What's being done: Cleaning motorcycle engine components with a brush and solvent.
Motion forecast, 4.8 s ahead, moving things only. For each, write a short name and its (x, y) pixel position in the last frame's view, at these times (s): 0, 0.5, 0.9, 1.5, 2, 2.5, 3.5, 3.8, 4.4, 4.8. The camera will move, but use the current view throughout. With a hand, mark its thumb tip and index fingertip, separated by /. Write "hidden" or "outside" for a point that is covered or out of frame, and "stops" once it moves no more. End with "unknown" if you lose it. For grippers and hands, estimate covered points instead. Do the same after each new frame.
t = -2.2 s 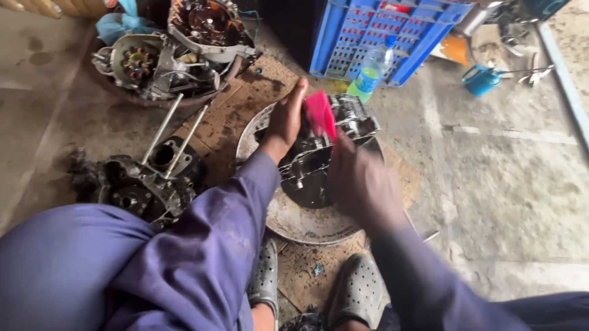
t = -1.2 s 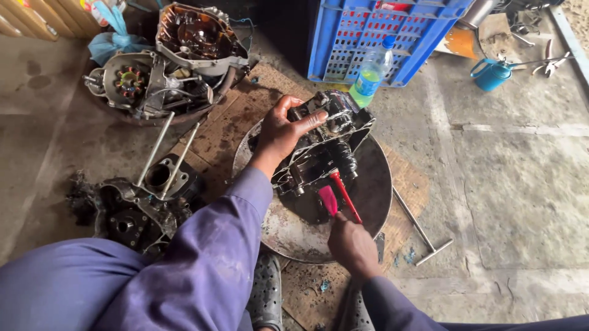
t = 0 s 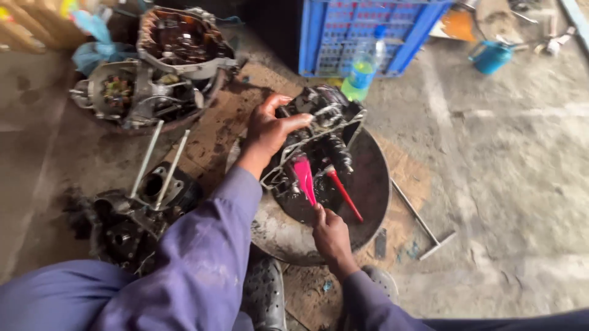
pink scrub brush: (307, 188) (307, 182) (310, 184) (308, 179) (317, 198) (330, 210) (322, 195) (320, 193) (312, 200) (321, 191)
left hand: (307, 116)/(297, 101) (307, 118)/(297, 105) (305, 119)/(291, 108) (300, 119)/(288, 109) (300, 117)/(286, 105) (307, 118)/(290, 106) stops
right hand: (316, 206)/(311, 216) (326, 189)/(316, 210) (316, 197)/(310, 206) (316, 192)/(317, 204) (327, 207)/(333, 223) (339, 221)/(344, 221) (331, 207)/(334, 217) (329, 207)/(327, 206) (320, 212)/(318, 210) (324, 210)/(323, 211)

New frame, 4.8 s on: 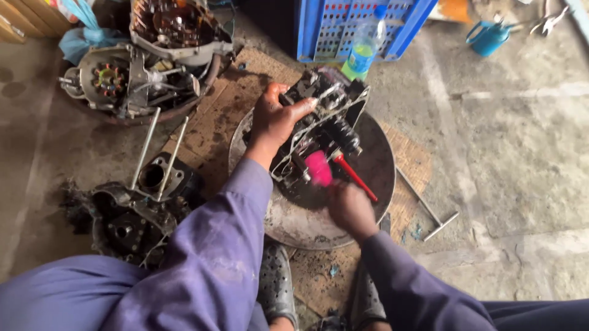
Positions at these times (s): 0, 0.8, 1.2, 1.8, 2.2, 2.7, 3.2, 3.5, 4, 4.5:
pink scrub brush: (323, 177) (316, 184) (296, 193) (326, 197) (320, 204) (336, 193) (338, 177) (335, 189) (332, 204) (395, 142)
right hand: (326, 195)/(325, 197) (319, 196)/(320, 197) (305, 203)/(307, 207) (336, 210)/(337, 217) (331, 217)/(330, 216) (340, 206)/(340, 207) (342, 183)/(337, 187) (345, 197)/(352, 208) (355, 213)/(359, 222) (418, 164)/(401, 141)

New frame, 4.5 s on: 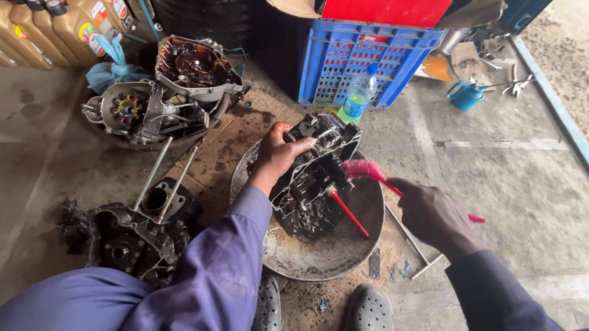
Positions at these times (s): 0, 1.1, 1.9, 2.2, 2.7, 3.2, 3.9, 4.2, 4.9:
pink scrub brush: (385, 182) (358, 169) (335, 183) (335, 185) (333, 182) (332, 183) (330, 170) (318, 215) (316, 230)
left hand: (312, 140)/(294, 128) (312, 142)/(294, 131) (319, 144)/(309, 122) (322, 148)/(307, 122) (320, 144)/(310, 123) (316, 141)/(305, 120) stops
right hand: (405, 203)/(390, 181) (361, 181)/(359, 180) (336, 190)/(327, 204) (333, 197)/(327, 202) (332, 193)/(323, 212) (331, 194)/(322, 218) (334, 181)/(321, 199) (322, 224)/(313, 246) (323, 237)/(330, 240)

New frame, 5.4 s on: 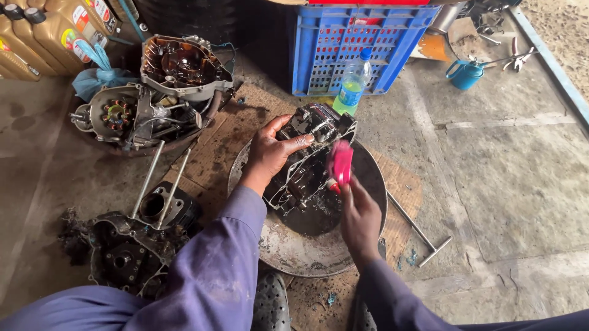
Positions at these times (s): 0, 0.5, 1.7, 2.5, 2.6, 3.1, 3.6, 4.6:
pink scrub brush: (343, 175) (334, 169) (331, 169) (327, 166) (320, 163) (316, 163) (274, 195) (284, 237)
left hand: (310, 138)/(295, 115) (307, 137)/(291, 117) (306, 135)/(295, 114) (304, 137)/(288, 116) (302, 138)/(295, 121) (303, 136)/(295, 119) (300, 132)/(289, 116) (300, 131)/(288, 116)
right hand: (343, 188)/(347, 177) (335, 178)/(342, 166) (329, 180)/(337, 165) (322, 177)/(330, 162) (324, 174)/(325, 163) (320, 175)/(315, 166) (281, 208)/(289, 182) (288, 248)/(286, 249)

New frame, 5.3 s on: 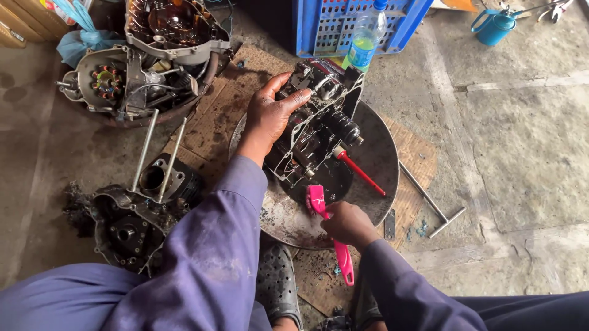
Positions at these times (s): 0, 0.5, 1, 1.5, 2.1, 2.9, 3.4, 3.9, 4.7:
black oily engine crankcase half: (313, 121) (313, 121) (316, 122) (321, 132) (306, 147) (293, 157) (295, 155) (316, 160) (320, 188)
pink scrub brush: (329, 221) (326, 190) (355, 185) (374, 198) (447, 128) (357, 159) (360, 155) (368, 154) (375, 164)
left hand: (307, 92)/(295, 73) (309, 91)/(299, 73) (313, 94)/(296, 76) (321, 110)/(305, 113) (286, 122)/(280, 125) (263, 136)/(258, 134) (279, 136)/(271, 138) (304, 145)/(292, 147) (341, 216)/(317, 200)
right hand: (324, 224)/(326, 211) (334, 206)/(332, 205) (369, 190)/(369, 204) (395, 200)/(392, 206) (467, 144)/(445, 145) (368, 164)/(363, 165) (371, 159)/(361, 165) (379, 157)/(371, 160) (379, 155)/(381, 181)

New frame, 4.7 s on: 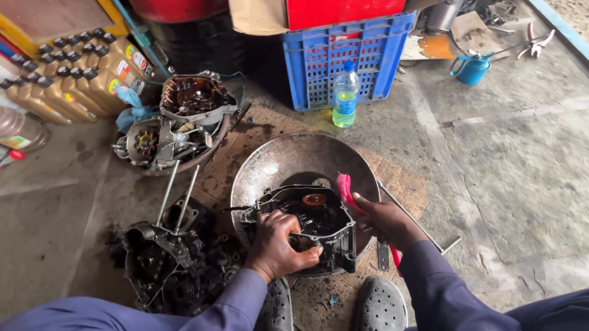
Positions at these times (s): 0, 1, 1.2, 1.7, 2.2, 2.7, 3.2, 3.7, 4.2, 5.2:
black oily engine crankcase half: (302, 228) (306, 230) (307, 231) (309, 231) (287, 213) (282, 199) (288, 203) (287, 203) (291, 198) (292, 197)
pink scrub brush: (355, 206) (356, 205) (356, 203) (352, 209) (337, 214) (330, 217) (333, 223) (335, 238) (325, 232) (351, 264)
left hand: (317, 252)/(296, 238) (251, 211)/(254, 246) (257, 215)/(257, 243) (268, 225)/(267, 235) (261, 195)/(249, 208) (277, 177)/(263, 176) (293, 179)/(273, 171) (303, 177)/(271, 158) (299, 180)/(285, 156) (298, 179)/(284, 159)
right hand: (357, 197)/(363, 221) (345, 219)/(348, 224) (348, 220)/(353, 221) (351, 226)/(355, 212) (332, 231)/(335, 216) (325, 229)/(319, 230) (334, 245)/(345, 244) (341, 240)/(345, 244) (320, 242)/(322, 244) (356, 231)/(358, 228)

